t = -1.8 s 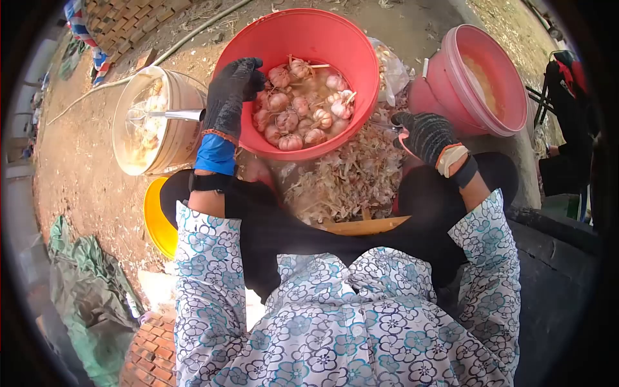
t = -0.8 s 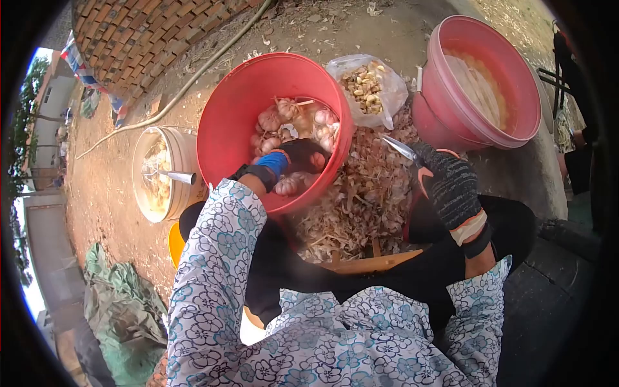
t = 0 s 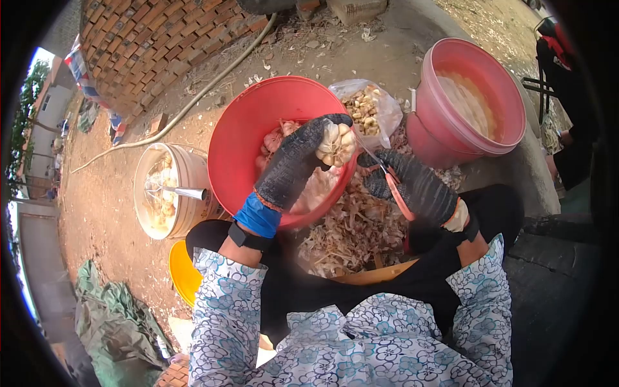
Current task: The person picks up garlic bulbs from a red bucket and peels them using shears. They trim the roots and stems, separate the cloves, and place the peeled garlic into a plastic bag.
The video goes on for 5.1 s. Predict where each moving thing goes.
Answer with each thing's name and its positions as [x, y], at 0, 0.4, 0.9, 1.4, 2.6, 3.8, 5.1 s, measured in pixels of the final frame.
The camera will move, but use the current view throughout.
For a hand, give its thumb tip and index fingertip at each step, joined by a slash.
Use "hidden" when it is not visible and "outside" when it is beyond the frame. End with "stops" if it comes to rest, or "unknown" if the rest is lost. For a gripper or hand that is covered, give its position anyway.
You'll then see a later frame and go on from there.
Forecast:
orange-handled shears: [387, 176] [380, 178] [372, 185] [398, 167] [401, 169] [377, 191] [398, 177]
garlic bulb: [336, 144] [328, 145] [336, 159] [329, 162] [339, 200] [338, 185] [335, 190]
garlic clove: hidden hidden hidden hidden [378, 171] [352, 143] [359, 149]
left hand: [317, 131]/[334, 123] [320, 126]/[329, 125] [336, 138]/[348, 135] [326, 130]/[336, 124] [370, 182]/[384, 170] [345, 161]/[356, 147] [349, 164]/[361, 154]
right hand: [389, 178]/[377, 158] [375, 183]/[362, 167] [379, 187]/[367, 172] [395, 174]/[386, 157] [382, 176]/[365, 156] [368, 201]/[363, 181] [383, 191]/[379, 171]

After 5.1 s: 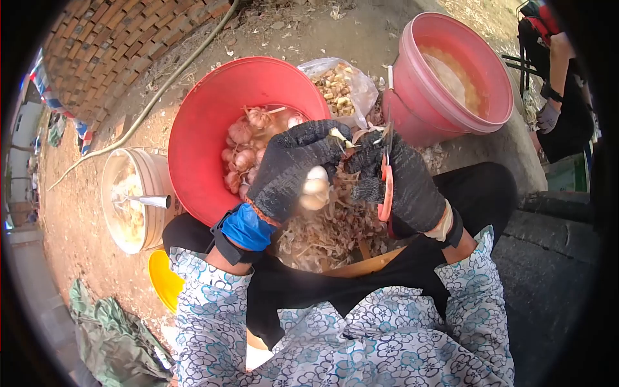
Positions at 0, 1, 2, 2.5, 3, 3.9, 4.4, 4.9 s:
orange-handled shears: [386, 164] [400, 145] [377, 161] [348, 166] [344, 171] [396, 154] [372, 173] [382, 188]
garlic bulb: [314, 188] hidden [327, 197] [320, 153] [310, 153] [327, 183] [330, 190] [334, 197]
garlic clove: [339, 135] [352, 154] hidden hidden hidden hidden hidden hidden
garlic clove: hidden hidden hidden hidden [328, 166] [349, 138] [348, 155] [354, 156]
left hand: [329, 155]/[343, 141] [347, 165]/[354, 142] [330, 151]/[343, 149] [292, 118]/[315, 113] [295, 128]/[306, 117] [348, 163]/[354, 138] [346, 164]/[348, 146] [356, 173]/[360, 156]
right hand: [369, 181]/[364, 158] [370, 158]/[369, 131] [387, 155]/[367, 134] [350, 160]/[352, 132] [333, 180]/[327, 146] [378, 150]/[373, 118] [376, 180]/[374, 150] [375, 201]/[360, 196]

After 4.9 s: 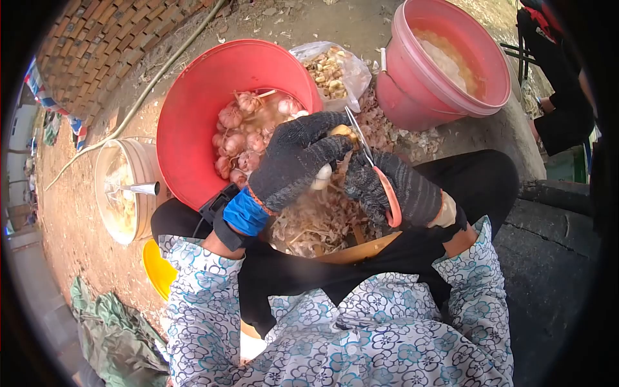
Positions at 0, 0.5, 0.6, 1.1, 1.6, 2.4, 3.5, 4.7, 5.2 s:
orange-handled shears: [374, 168] [390, 134] [386, 136] [379, 129] [361, 155] [388, 139] [370, 164] [395, 136] [389, 141]
garlic bulb: [321, 176] [323, 174] [324, 173] [326, 171] [316, 176] [286, 171] [315, 168] [311, 171] [319, 182]
garlic clove: hidden hidden hidden hidden hidden hidden [317, 127] [314, 128] [323, 142]
left hand: [345, 151]/[349, 133] [345, 137]/[350, 111] [338, 136]/[346, 111] [343, 140]/[349, 120] [338, 137]/[340, 131] [305, 150]/[312, 141] [335, 139]/[341, 119] [336, 145]/[344, 135] [340, 149]/[340, 135]
right hand: [367, 182]/[351, 177] [371, 141]/[356, 122] [366, 136]/[354, 122] [357, 133]/[352, 128] [364, 147]/[365, 119] [372, 142]/[367, 120] [368, 167]/[360, 137] [367, 159]/[356, 148] [373, 146]/[374, 122]

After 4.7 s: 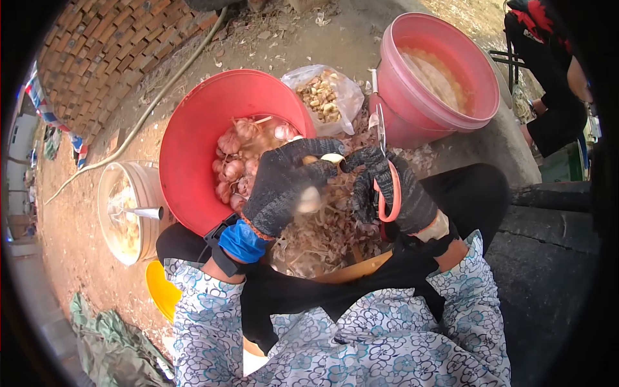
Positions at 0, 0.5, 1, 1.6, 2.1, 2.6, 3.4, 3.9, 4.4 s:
orange-handled shears: [386, 162] [381, 165] [388, 155] [388, 158] [378, 157] [354, 175] [371, 163] [363, 170] [364, 199]
garlic bulb: [309, 199] [316, 208] [308, 208] [321, 209] [300, 198] [322, 210] [316, 206] [314, 215] hidden
garlic clove: [332, 158] [338, 171] [343, 172] [340, 169] [327, 160] hidden hidden hidden hidden
garlic clove: [309, 160] [319, 171] [316, 166] [323, 169] hidden hidden [333, 158] [341, 170] [336, 168]
left hand: [331, 175]/[338, 165] [335, 177]/[335, 164] [337, 175]/[342, 162] [336, 180]/[338, 160] [315, 173]/[329, 151] [341, 173]/[346, 156] [333, 168]/[338, 151] [346, 189]/[350, 169] [325, 176]/[335, 156]
right hand: [361, 185]/[350, 175] [366, 171]/[367, 149] [375, 161]/[370, 147] [375, 162]/[372, 148] [384, 162]/[374, 144] [359, 180]/[354, 156] [349, 170]/[339, 156] [348, 172]/[332, 167] [370, 200]/[355, 174]

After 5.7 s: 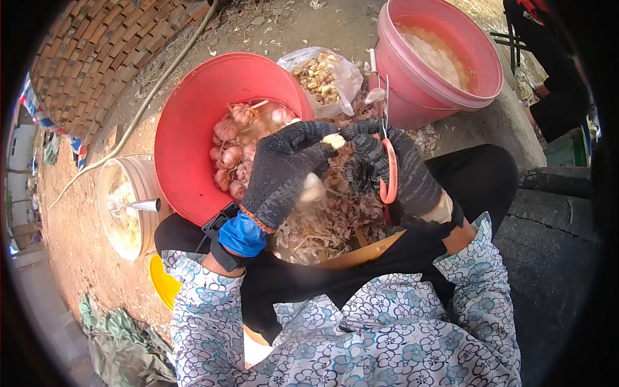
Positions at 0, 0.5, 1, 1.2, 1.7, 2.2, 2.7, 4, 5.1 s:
orange-handled shears: [387, 142] [366, 148] [365, 175] [372, 165] [384, 162] [382, 157] [393, 130] [378, 136] [350, 154]
garlic bulb: [311, 188] [296, 187] [299, 193] [299, 196] [308, 201] [314, 196] [313, 188] [295, 186] [318, 144]
garlic clove: [334, 141] [322, 132] [326, 140] [333, 148] [341, 154] [342, 154] [352, 142] [315, 136] hidden
left hand: [329, 149]/[334, 136] [304, 149]/[319, 134] [295, 143]/[318, 138] [312, 169]/[328, 151] [337, 165]/[341, 161] [337, 162]/[338, 154] [330, 148]/[337, 133] [297, 131]/[317, 136] [318, 139]/[318, 107]
right hand: [366, 143]/[356, 142] [368, 154]/[359, 132] [372, 190]/[356, 160] [373, 176]/[357, 143] [364, 158]/[356, 126] [375, 159]/[363, 134] [381, 133]/[372, 124] [381, 144]/[372, 125] [349, 158]/[343, 136]

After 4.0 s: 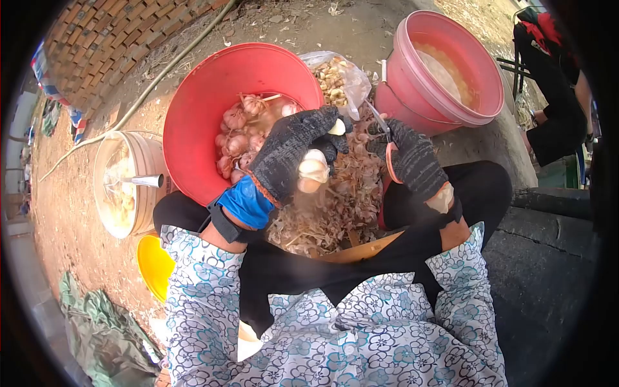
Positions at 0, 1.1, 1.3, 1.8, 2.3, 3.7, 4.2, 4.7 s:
orange-handled shears: [387, 137] [363, 149] [363, 149] [360, 150] [399, 132] [378, 178] [385, 161] [381, 154]
garlic bulb: [311, 170] [339, 134] [335, 136] [304, 141] [320, 171] hidden [321, 166] [315, 160]
garlic clove: hidden hidden [347, 147] [332, 156] [370, 135] [356, 131] [347, 126] [336, 115]
left hand: [321, 119]/[337, 127] [339, 129]/[343, 100] [336, 121]/[348, 117] [290, 105]/[299, 89] [354, 151]/[366, 131] [356, 144]/[364, 130] [347, 139]/[353, 123] [338, 132]/[341, 115]
right hand: [389, 146]/[382, 127] [361, 152]/[358, 132] [363, 153]/[361, 124] [341, 161]/[338, 133] [372, 168]/[370, 115] [374, 203]/[360, 187] [376, 205]/[364, 157] [375, 153]/[358, 140]

